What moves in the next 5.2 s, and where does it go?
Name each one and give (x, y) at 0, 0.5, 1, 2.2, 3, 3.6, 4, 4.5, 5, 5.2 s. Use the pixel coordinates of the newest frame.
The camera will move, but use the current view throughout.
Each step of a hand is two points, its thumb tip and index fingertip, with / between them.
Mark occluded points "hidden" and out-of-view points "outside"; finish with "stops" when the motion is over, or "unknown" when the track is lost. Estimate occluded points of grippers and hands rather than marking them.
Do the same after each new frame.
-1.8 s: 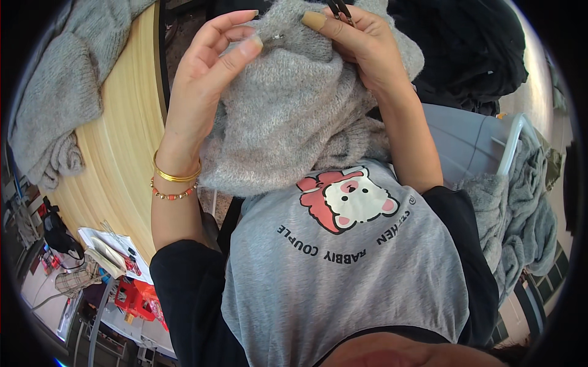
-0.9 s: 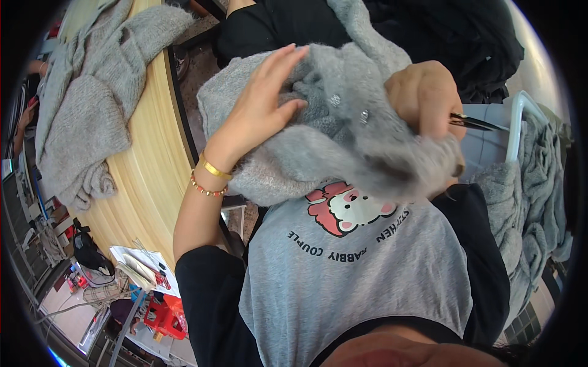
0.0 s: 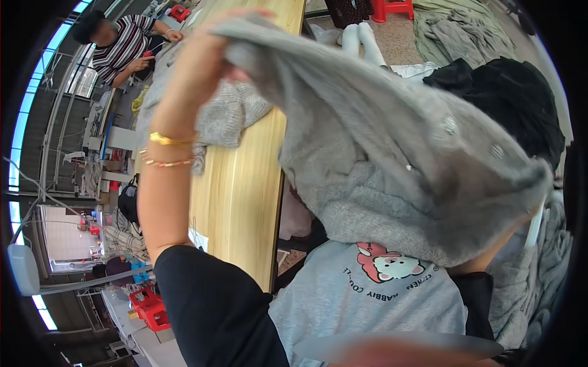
grey knit cardigan with sparkly buttons: (395, 161) (182, 105) (198, 119) stops
grey knit cardigan with sparkly buttons: hidden hidden hidden (547, 177) (380, 186) (376, 190) (382, 174) (379, 174) (377, 169) (377, 169)
black thread snips: (457, 147) (451, 135) (481, 100) hidden (377, 221) (393, 211) (442, 146) (424, 133) (433, 130) (433, 129)
left hand: (225, 31)/(250, 19) (76, 115)/(77, 114) (297, 86)/(302, 80) (366, 119)/(371, 114) (364, 125)/(369, 125) (379, 162)/(383, 156) (378, 132)/(381, 133) (368, 130)/(373, 126) (362, 129)/(371, 119) (361, 125)/(372, 118)
right hand: (540, 193)/(540, 184) (443, 139)/(440, 126) (475, 104)/(470, 106) unknown

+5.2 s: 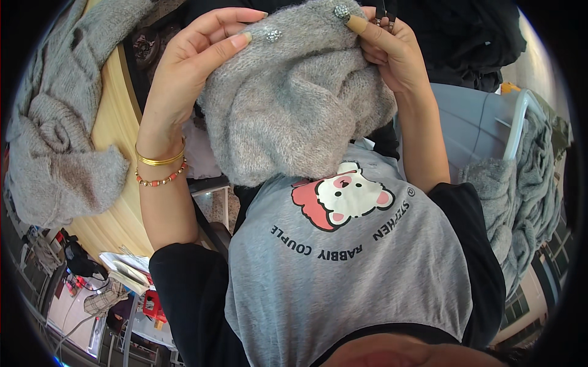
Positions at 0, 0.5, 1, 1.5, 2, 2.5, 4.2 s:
grey knit cardigan with sparkly buttons: (294, 99) (292, 96) (293, 96) (288, 98) (278, 111) (278, 124) (279, 136)
black thread snips: (385, 17) (399, 15) (395, 14) (375, 15) (291, 34) (276, 47) (295, 70)
left hand: (240, 38)/(259, 17) (229, 39)/(256, 28) (245, 46)/(266, 23) (219, 32)/(226, 23) (210, 28)/(213, 10) (227, 40)/(222, 22) (230, 89)/(221, 73)
right hand: (358, 25)/(364, 30) (386, 6)/(390, 20) (372, 17)/(366, 11) (354, 18)/(353, 6) (280, 39)/(265, 26) (282, 83)/(237, 43) (290, 67)/(264, 72)

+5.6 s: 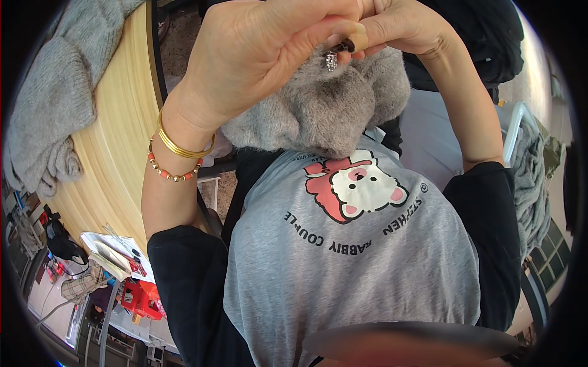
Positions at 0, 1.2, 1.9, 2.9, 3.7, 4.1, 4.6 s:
grey knit cardigan with sparkly buttons: (317, 101) (313, 74) (325, 71) (321, 69) (331, 71) (321, 82) (322, 85)
black thread snips: (344, 46) outside outside (363, 3) (355, 6) (318, 8) (319, 11)
left hand: (350, 51)/(352, 34) outside (294, 6)/outside outside outside outside outside
right hand: (346, 38)/(327, 45) (364, 4)/(365, 7) (379, 7)/(383, 17) (341, 10)/(353, 16) (331, 13)/outside (295, 22)/outside (289, 24)/(284, 15)

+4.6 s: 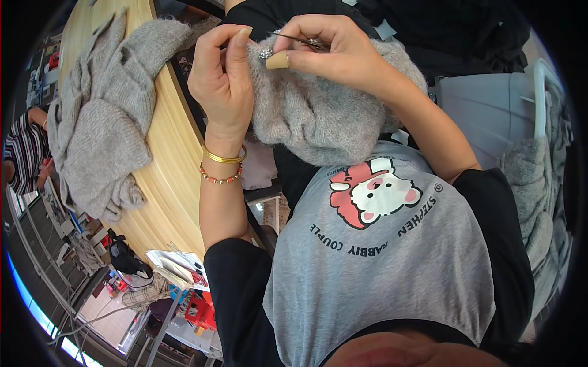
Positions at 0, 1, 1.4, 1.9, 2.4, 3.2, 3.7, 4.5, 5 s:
grey knit cardigan with sparkly buttons: (326, 106) (327, 106) (324, 109) (347, 90) (349, 96) (250, 121) (184, 79) (165, 118) (161, 138)
black thread snips: (301, 40) (318, 41) (302, 55) (365, 0) (439, 35) (453, 29) (444, 37) (410, 27) (403, 30)
left hand: (244, 35)/(242, 29) (255, 32)/(256, 30) (257, 38)/(261, 33) (261, 34)/(253, 22) (389, 70)/(389, 59) unknown
right hand: (281, 61)/(275, 55) (310, 63)/(285, 44) (319, 74)/(293, 59) (353, 28)/(338, 10) (436, 33)/(433, 19) (449, 30)/(446, 17) (433, 31)/(432, 19) (404, 30)/(399, 17) (400, 33)/(395, 21)

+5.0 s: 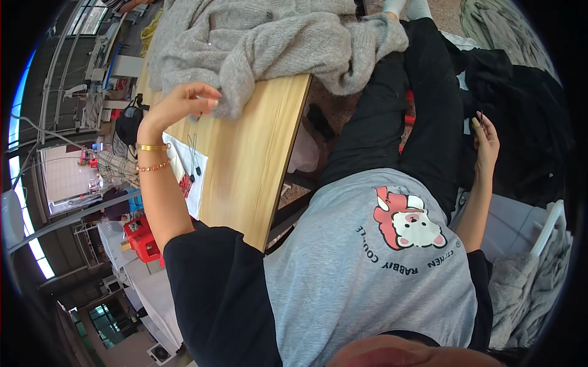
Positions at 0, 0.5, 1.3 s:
grey knit cardigan with sparkly buttons: (280, 50) (291, 42) (378, 40)
black thread snips: (480, 122) (472, 127) (475, 138)
left hand: (215, 105)/(218, 96) (236, 84)/(230, 80) unknown
right hand: (477, 123)/(478, 113) (472, 126)/(474, 117) (470, 132)/(473, 125)

